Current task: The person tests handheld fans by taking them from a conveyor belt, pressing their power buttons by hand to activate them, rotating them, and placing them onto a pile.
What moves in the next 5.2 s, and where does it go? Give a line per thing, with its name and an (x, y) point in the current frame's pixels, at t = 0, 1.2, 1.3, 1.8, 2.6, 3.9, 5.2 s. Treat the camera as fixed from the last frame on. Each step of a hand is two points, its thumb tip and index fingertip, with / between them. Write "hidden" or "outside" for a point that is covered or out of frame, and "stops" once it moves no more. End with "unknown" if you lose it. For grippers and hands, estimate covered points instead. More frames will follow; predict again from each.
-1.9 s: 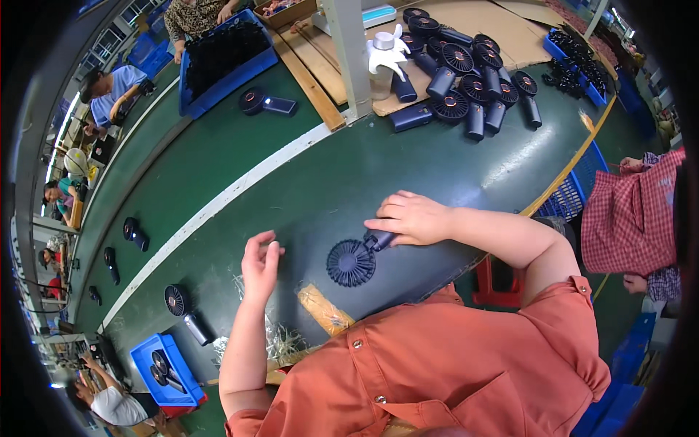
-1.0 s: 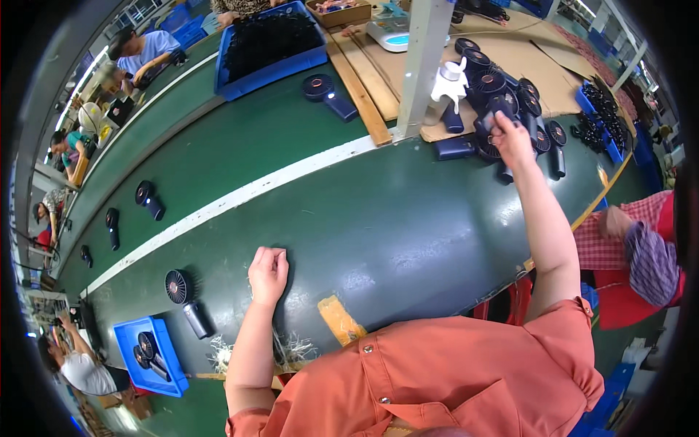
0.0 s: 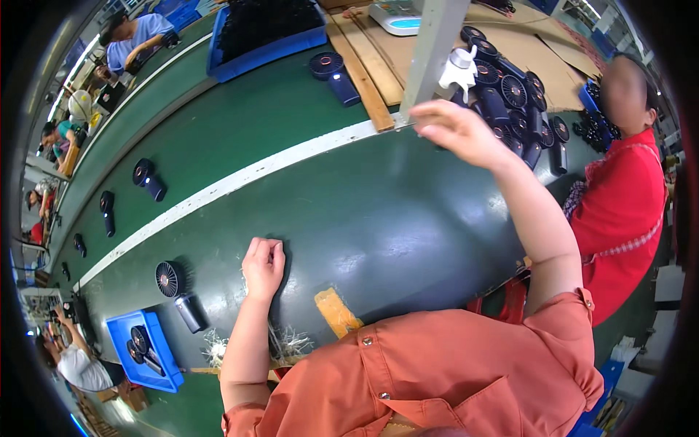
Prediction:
navy handheld fan: (334, 76) (348, 176) (348, 183) (354, 181) (365, 212) (353, 206) (385, 207)
navy handheld fan: (149, 179) (153, 161) (154, 169) (164, 196) (305, 294) (262, 228) (352, 275)
left hand: (278, 246)/(277, 246) (193, 166)/(181, 160) (179, 179)/(172, 175) (169, 207)/(177, 211) (320, 240)/(316, 233) (317, 245)/(316, 232) (295, 242)/(328, 248)
right hand: (425, 128)/(414, 115) (384, 206)/(389, 172) (375, 215)/(383, 183) (368, 212)/(379, 195) (369, 223)/(362, 218) (368, 224)/(358, 218) (393, 207)/(361, 213)

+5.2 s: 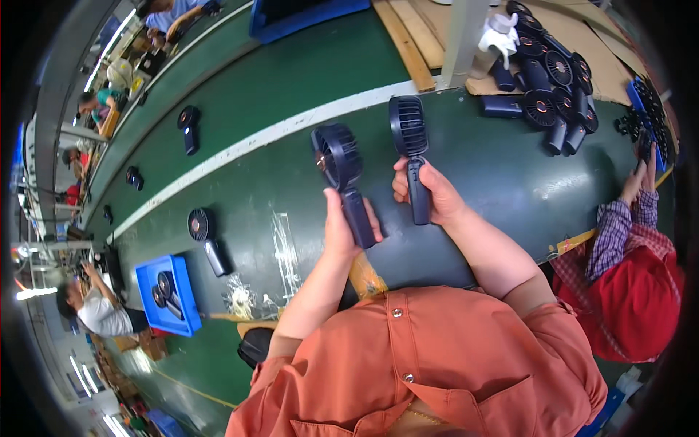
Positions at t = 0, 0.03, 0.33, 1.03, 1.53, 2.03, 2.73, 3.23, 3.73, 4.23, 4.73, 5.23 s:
navy handheld fan: (414, 156) (412, 160) (406, 182) (433, 153) (614, 124) hidden hidden hidden hidden hidden hidden hidden
navy handheld fan: (346, 184) (351, 182) (379, 181) (403, 148) (598, 124) hidden hidden hidden hidden hidden hidden hidden
navy handheld fan: (189, 129) (189, 129) (189, 129) (189, 129) (189, 129) (194, 110) (305, 204) (334, 203) (363, 180) (353, 153) (354, 153) (370, 152)
navy handheld fan: (208, 240) (208, 240) (208, 240) (208, 240) (208, 240) (208, 240) (208, 240) (227, 210) (352, 172) (335, 182) stops
left hand: (325, 189)/(358, 200) (328, 186)/(364, 204) (351, 184)/(392, 182) (397, 229)/(397, 221) (256, 161)/(261, 165) (229, 129)/(226, 123) (257, 235)/(241, 229) (239, 214)/(246, 210) (357, 187)/(360, 179) (347, 198)/(348, 186) stops
right hand: (426, 162)/(394, 167) (426, 167)/(394, 171) (419, 190)/(392, 198) (447, 157)/(420, 162) (604, 124)/(601, 122) (448, 164)/(448, 172) (365, 167)/(352, 181) (386, 175)/(374, 176) (406, 169)/(395, 165) (393, 178)/(384, 174) (393, 177)/(384, 175) (423, 147)/(381, 161)

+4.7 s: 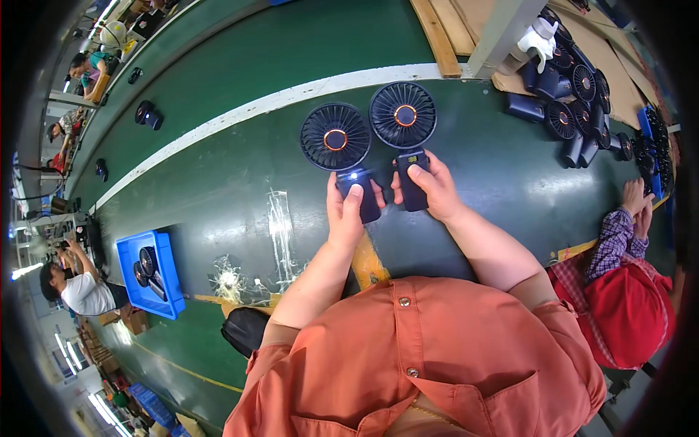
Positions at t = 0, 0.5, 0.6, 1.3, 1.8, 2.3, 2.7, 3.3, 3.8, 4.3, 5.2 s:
navy handheld fan: (407, 145) (415, 142) (414, 143) (433, 178) (432, 168) (478, 172) (587, 110) hidden hidden hidden hidden
navy handheld fan: (346, 165) (346, 165) (345, 166) (387, 170) (384, 166) (388, 169) (569, 106) hidden hidden hidden hidden
navy handheld fan: (147, 115) (147, 115) (147, 115) (147, 115) (147, 115) (147, 115) (147, 115) (147, 115) (147, 115) (194, 79) (258, 79)
left hand: (357, 184)/(357, 171) (354, 184)/(357, 172) (352, 184)/(357, 173) (351, 180)/(403, 190) (354, 183)/(399, 192) (395, 213)/(407, 217) (412, 223)/(408, 235) (385, 212)/(386, 227) (246, 99)/(238, 84) (217, 87)/(212, 82) (245, 109)/(239, 98)
right hand: (411, 166)/(400, 163) (445, 138)/(398, 147) (442, 139)/(398, 147) (434, 192)/(404, 186) (429, 182)/(401, 176) (436, 179)/(409, 169) (583, 109)/(573, 105) (409, 161)/(406, 147) (388, 160)/(379, 137) (391, 160)/(380, 139) (379, 155)/(374, 133)

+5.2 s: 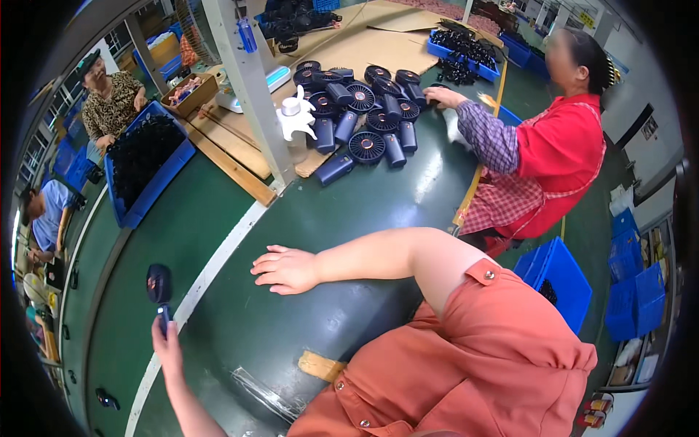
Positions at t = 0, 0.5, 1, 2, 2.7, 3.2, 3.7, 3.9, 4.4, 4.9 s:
navy handheld fan: (162, 300) (203, 320) (212, 321) (226, 310) (216, 307) (198, 302) (257, 302) (264, 297) (261, 292) (264, 277)
left hand: (170, 329)/(161, 323) (246, 344)/(237, 336) (167, 355)/(162, 358) (176, 372)/(171, 373) stops
right hand: (272, 296)/(256, 285) (247, 309)/(253, 302) (257, 302)/(251, 291) (246, 317)/(248, 302) (245, 315)/(247, 299) (249, 293)/(241, 284) (289, 300)/(278, 294) (295, 298)/(283, 291) (291, 296)/(283, 294) (290, 284)/(282, 283)

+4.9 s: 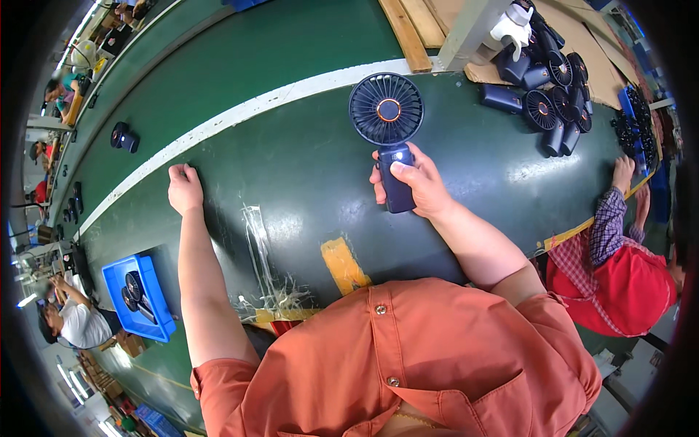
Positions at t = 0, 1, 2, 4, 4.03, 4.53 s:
right hand: (393, 165)/(380, 156) (400, 154)/(379, 149) (396, 169)/(388, 137) (324, 246)/(325, 245) stops

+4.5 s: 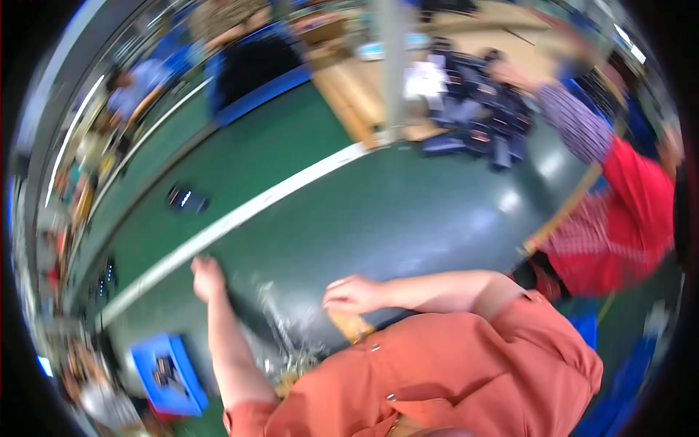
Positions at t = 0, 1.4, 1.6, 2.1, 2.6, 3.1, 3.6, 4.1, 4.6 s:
left hand: (209, 260)/(204, 263) (204, 330)/(193, 333) (202, 329)/(186, 331) (201, 329)/(175, 329) (200, 329)/(191, 328) (195, 331)/(177, 328) (198, 328)/(189, 324) (200, 326)/(192, 324) (208, 264)/(189, 261)

